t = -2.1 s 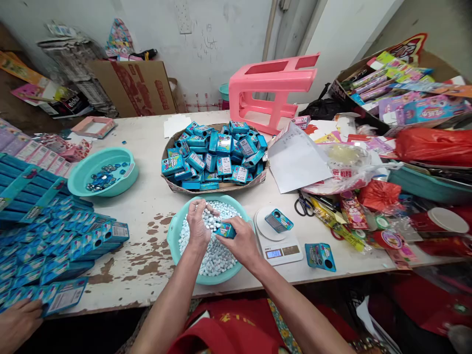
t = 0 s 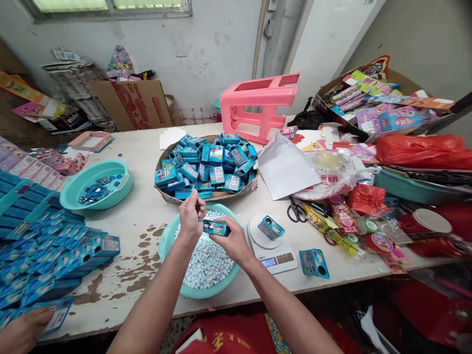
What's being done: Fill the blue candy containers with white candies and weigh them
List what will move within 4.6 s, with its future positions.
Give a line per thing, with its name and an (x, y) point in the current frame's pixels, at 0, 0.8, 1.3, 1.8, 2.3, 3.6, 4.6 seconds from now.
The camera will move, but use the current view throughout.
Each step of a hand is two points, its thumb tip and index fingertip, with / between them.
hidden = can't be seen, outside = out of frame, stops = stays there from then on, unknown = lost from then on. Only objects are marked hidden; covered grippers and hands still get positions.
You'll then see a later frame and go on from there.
blue candy container: (215, 228) (265, 281) (256, 272) stops
left hand: (198, 191)/(202, 206) (215, 235)/(214, 229) (222, 233)/(220, 229) (218, 238)/(217, 240) (202, 218)/(203, 224) (219, 217)/(218, 219) (273, 230)/(278, 212)
right hand: (212, 234)/(214, 222) (263, 284)/(265, 269) (253, 280)/(260, 264) (291, 208)/(306, 198) (267, 227)/(274, 223) (269, 226)/(276, 216) (297, 289)/(293, 282)

